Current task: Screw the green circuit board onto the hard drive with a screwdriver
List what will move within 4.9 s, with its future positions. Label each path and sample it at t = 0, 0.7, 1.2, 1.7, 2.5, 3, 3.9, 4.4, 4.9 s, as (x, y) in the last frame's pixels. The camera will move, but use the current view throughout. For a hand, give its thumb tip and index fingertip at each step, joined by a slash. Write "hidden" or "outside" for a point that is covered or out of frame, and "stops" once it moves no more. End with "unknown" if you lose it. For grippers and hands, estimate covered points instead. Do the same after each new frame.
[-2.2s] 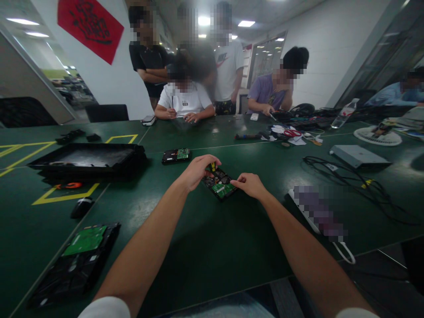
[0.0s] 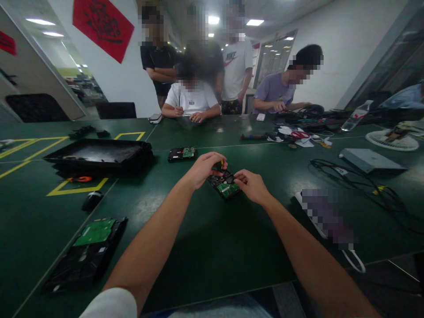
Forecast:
yellow and black screwdriver: (219, 167) (218, 168) (218, 167) (206, 175) (194, 173) (200, 157) stops
left hand: (224, 156)/(226, 160) (224, 157)/(226, 161) (223, 156)/(226, 160) (211, 176)/(205, 184) (208, 165)/(205, 166) (210, 159)/(208, 157) stops
right hand: (236, 179)/(234, 177) (224, 192)/(222, 193) (231, 183)/(229, 182) (233, 179)/(236, 173) unknown

